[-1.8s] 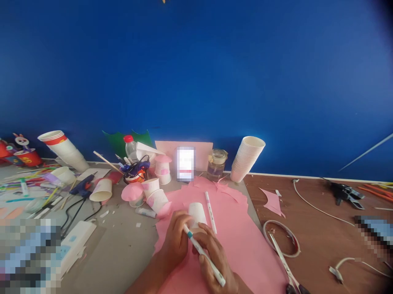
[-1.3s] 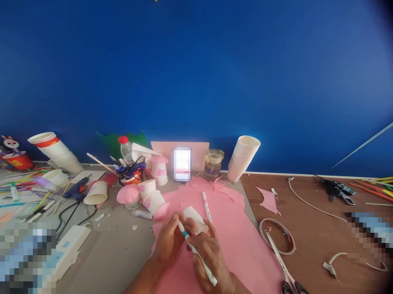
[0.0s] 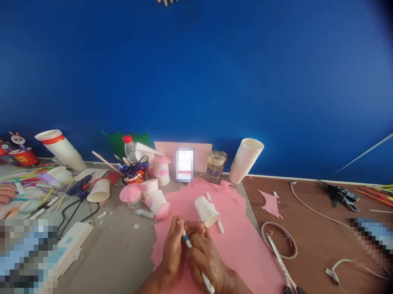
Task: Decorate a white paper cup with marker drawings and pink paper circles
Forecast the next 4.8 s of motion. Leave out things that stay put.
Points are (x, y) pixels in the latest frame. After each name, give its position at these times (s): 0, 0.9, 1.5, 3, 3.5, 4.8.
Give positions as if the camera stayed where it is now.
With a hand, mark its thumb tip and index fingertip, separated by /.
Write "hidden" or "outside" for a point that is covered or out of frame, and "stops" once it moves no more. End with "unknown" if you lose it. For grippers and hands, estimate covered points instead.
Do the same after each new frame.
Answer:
white paper cup: (206, 212) (206, 212) (206, 212) (206, 212) (194, 221) (198, 230)
white marker with teal band: (197, 261) (196, 258) (195, 258) (231, 208) (232, 212) (232, 212)
left hand: (184, 219)/(190, 227) (182, 218)/(185, 226) (185, 219)/(186, 230) (191, 227)/(189, 214) (189, 227)/(187, 211) (199, 242)/(190, 211)
right hand: (192, 256)/(187, 263) (193, 258)/(186, 264) (191, 256)/(190, 268) (219, 214)/(215, 208) (209, 230)/(199, 220) unknown

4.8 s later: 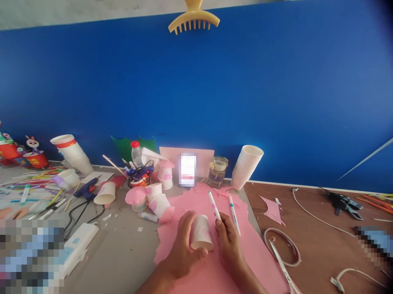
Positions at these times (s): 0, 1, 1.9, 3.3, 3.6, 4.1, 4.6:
white paper cup: (201, 233) (195, 224) (194, 223) (199, 214) stops
white marker with lilac band: hidden (218, 232) (217, 235) (210, 244) (206, 258) (199, 257) (201, 258)
left hand: (202, 246)/(193, 215) (197, 234)/(201, 231) (195, 237)/(202, 234) (193, 228)/(188, 208) (189, 222)/(193, 229) (191, 220)/(191, 232) (195, 226)/(199, 237)

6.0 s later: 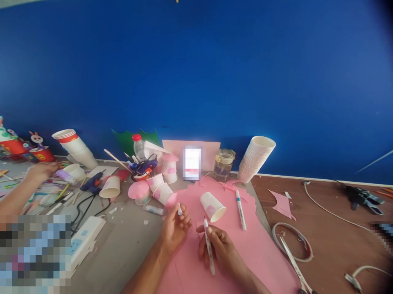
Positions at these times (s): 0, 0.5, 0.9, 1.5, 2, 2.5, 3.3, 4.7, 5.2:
white paper cup: (212, 207) (212, 207) (212, 207) (204, 211) (205, 200) (200, 210) (196, 228) (203, 228) (210, 225)
white marker with lilac band: (209, 247) (223, 237) (230, 224) (222, 223) (227, 231) (223, 231) (225, 231) (220, 250) (224, 245)
small white marker cap: (180, 209) (180, 209) (183, 211) (192, 218) (193, 219) hidden hidden hidden hidden
left hand: (180, 202)/(182, 212) (181, 204)/(182, 212) (184, 205)/(186, 212) (195, 212)/(198, 215) (203, 224)/(197, 205) unknown
right hand: (207, 226)/(198, 233) (224, 227)/(216, 224) (224, 217)/(230, 209) (220, 218)/(217, 212) (225, 222)/(222, 218) (223, 223)/(217, 220) (217, 227)/(216, 217) (218, 235)/(211, 225) (222, 232)/(211, 226)

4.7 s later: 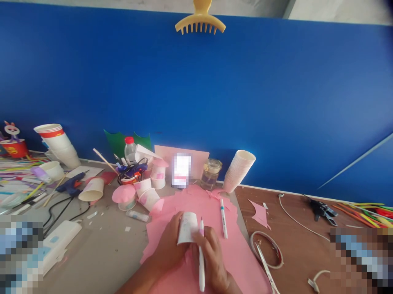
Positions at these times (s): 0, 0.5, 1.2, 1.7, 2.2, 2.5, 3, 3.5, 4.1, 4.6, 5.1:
white marker with lilac band: (201, 256) (206, 251) (205, 246) (220, 255) (220, 255) (218, 253) (220, 251) (219, 251) (220, 250) (218, 251) (221, 249)
right hand: (201, 242)/(195, 231) (205, 238)/(195, 232) (205, 237)/(196, 227) (212, 242)/(203, 229) (209, 238)/(202, 238) (208, 238)/(201, 237) (209, 236)/(203, 235) (209, 236)/(203, 235) (209, 235)/(203, 235) (207, 236)/(201, 236) (211, 234)/(204, 234)

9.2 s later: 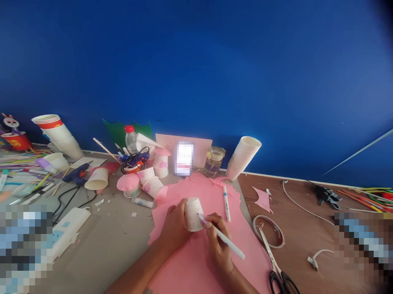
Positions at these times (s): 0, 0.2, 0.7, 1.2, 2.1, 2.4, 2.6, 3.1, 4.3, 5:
white marker with lilac band: (221, 236) (221, 236) (222, 235) (222, 236) (222, 234) (223, 233) (223, 232) (224, 232) (227, 225) (229, 221)
right hand: (210, 222)/(205, 223) (209, 222)/(205, 223) (210, 222)/(206, 223) (210, 223)/(205, 224) (210, 221)/(206, 224) (211, 220)/(207, 221) (212, 220)/(207, 222) (213, 218)/(208, 222) (216, 213)/(212, 220) (217, 209)/(214, 215)

